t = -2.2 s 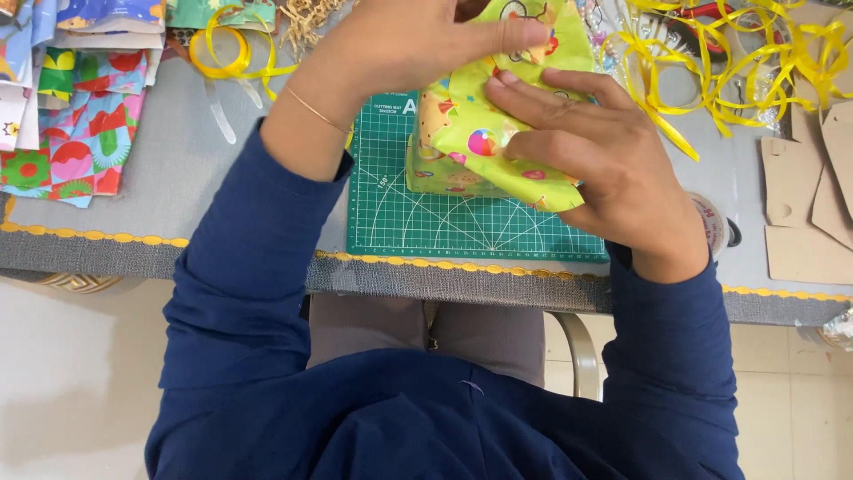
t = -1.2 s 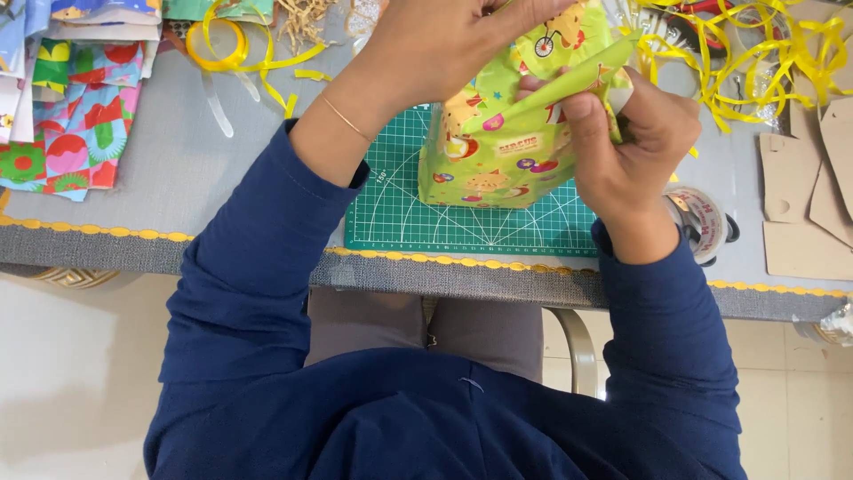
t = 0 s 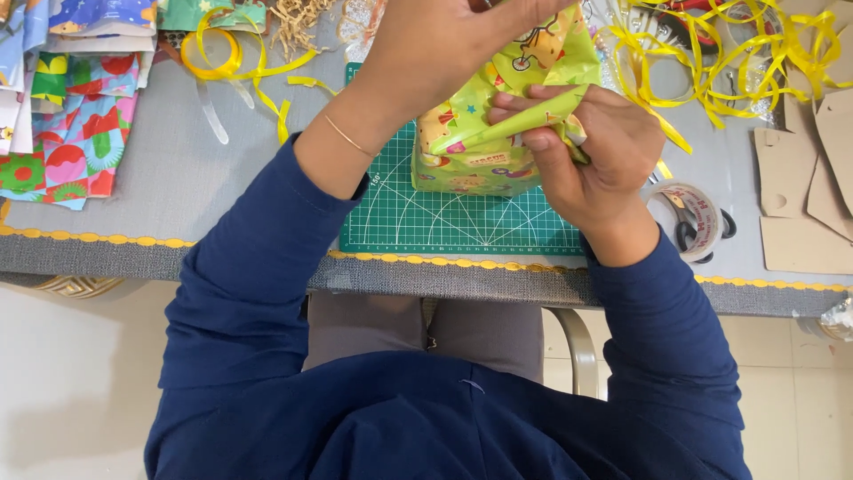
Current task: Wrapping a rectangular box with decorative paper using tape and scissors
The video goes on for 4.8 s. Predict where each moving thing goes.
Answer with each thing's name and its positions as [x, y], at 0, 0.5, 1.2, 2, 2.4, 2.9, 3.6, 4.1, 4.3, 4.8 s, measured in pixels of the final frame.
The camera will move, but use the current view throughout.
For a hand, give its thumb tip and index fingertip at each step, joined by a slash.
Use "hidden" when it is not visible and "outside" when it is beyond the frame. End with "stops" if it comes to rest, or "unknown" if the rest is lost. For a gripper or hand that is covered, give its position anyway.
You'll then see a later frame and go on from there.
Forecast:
box wrapped in green patterned paper: [493, 104] [503, 102] [516, 151] stops
roll of clear tape: [681, 221] [681, 221] [681, 221] [505, 295] [509, 295] [491, 315] [575, 278] [624, 272] [629, 270] [648, 280]
left hand: outside/[477, 25] [523, 7]/[491, 8] [456, 305]/[465, 284] [488, 360]/[491, 349] [504, 361]/[501, 348] [507, 388]/[506, 365] [585, 337]/[595, 307] [693, 266]/[682, 260] [695, 267]/[676, 260] [707, 261]/[697, 258]
right hand: [535, 126]/[514, 112] [515, 156]/[548, 82] [700, 265]/[714, 252] [584, 331]/[629, 315] [538, 318]/[587, 271] [518, 374]/[534, 353] [637, 303]/[633, 309] [692, 263]/[691, 266] [701, 260]/[697, 263] [795, 292]/[731, 234]

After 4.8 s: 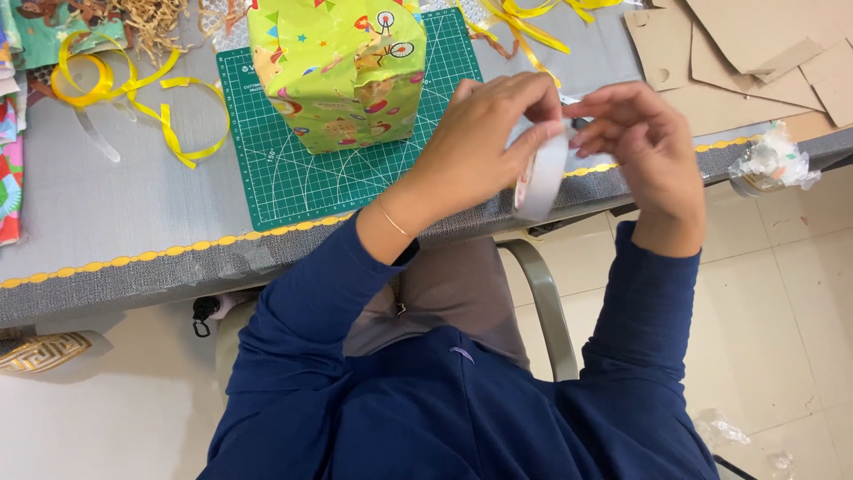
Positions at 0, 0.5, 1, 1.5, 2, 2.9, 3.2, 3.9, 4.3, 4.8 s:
box wrapped in green patterned paper: [340, 72] [340, 72] [340, 72] [340, 72] [340, 72] [340, 72] [340, 72] [323, 10] [332, 10] [332, 13]
roll of clear tape: [538, 173] [525, 142] [525, 142] [522, 147] [521, 144] [532, 138] [559, 128] [539, 51] stops
black-handled scissors: [578, 112] [587, 115] [618, 142] [592, 143] [594, 138] [617, 101] stops
left hand: [556, 129]/[547, 129] [545, 98]/[536, 100] [543, 99]/[535, 106] [545, 102]/[537, 113] [544, 100]/[537, 107] [550, 87]/[529, 96] [491, 211]/[492, 180] [326, 152]/[311, 69] [278, 62]/[307, 53] [253, 73]/[303, 69]
right hand: [635, 132]/[588, 104] [596, 135]/[596, 110] [624, 172]/[631, 129] [600, 166]/[603, 123] [605, 155]/[602, 124] [554, 149]/[576, 82] [573, 103]/[576, 99] [361, 53]/[394, 48] [353, 29]/[374, 20] [354, 24]/[379, 11]

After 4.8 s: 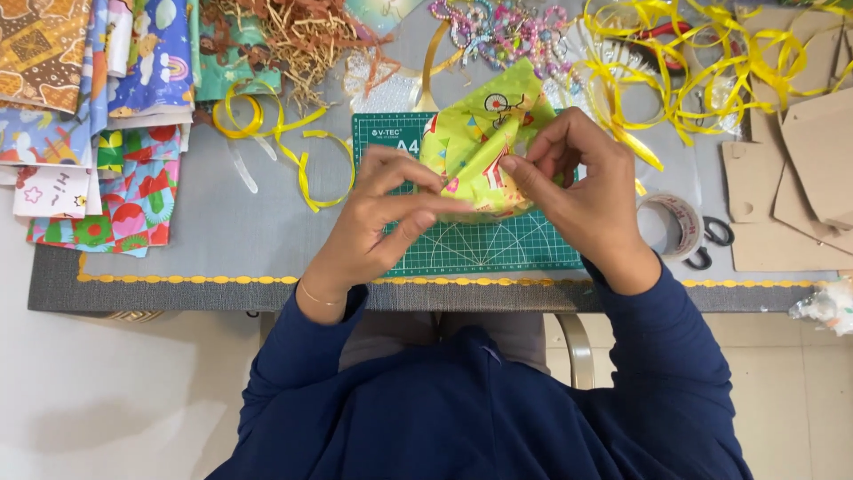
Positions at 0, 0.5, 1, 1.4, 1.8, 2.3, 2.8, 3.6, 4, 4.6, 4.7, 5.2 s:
box wrapped in green patterned paper: [490, 149] [485, 146] [498, 141] [495, 160] [482, 172] [490, 178] [497, 180] [497, 175] stops
left hand: [433, 213]/[467, 207] [418, 157]/[455, 150] [481, 177]/[507, 142] [471, 184]/[501, 158] [437, 213]/[486, 210] [413, 201]/[457, 193] [466, 192]/[492, 140] [468, 192]/[493, 138] [474, 211]/[491, 160] [498, 218]/[493, 203] [498, 220]/[496, 196] [497, 217]/[491, 184]
right hand: [505, 159]/[531, 158] [502, 118]/[542, 117] [505, 121]/[541, 58] [503, 106]/[495, 102] [488, 185]/[483, 172] [481, 223]/[478, 188] [489, 232]/[510, 213] [482, 197]/[488, 190] [551, 163]/[555, 175] [504, 203]/[501, 203] [509, 201]/[499, 206] [495, 211]/[490, 208]

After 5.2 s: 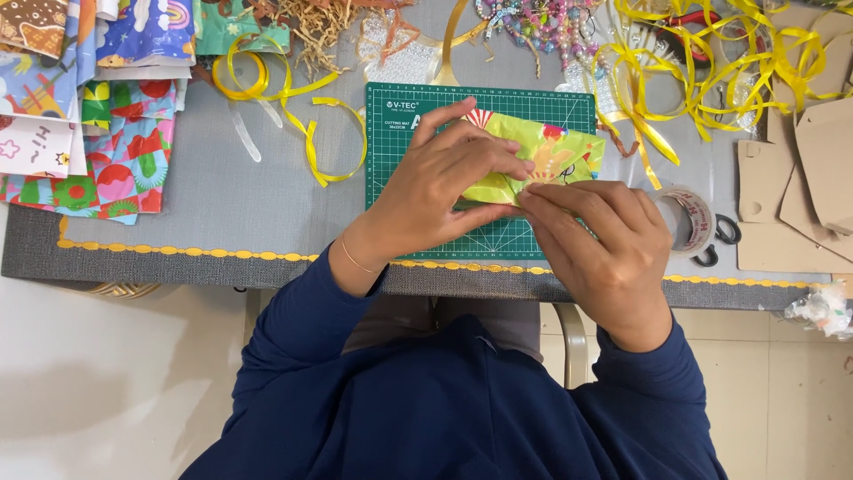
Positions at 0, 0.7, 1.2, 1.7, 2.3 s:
box wrapped in green patterned paper: [526, 160] [527, 159] [525, 179] [482, 198] [485, 204]
left hand: [525, 207]/[525, 171] [516, 202]/[530, 174] [498, 221]/[513, 215] [396, 231]/[400, 189] [445, 237]/[419, 170]
right hand: [526, 200]/[522, 196] [522, 203]/[525, 196] [527, 221]/[631, 168] [450, 296]/[482, 234] [540, 269]/[558, 209]

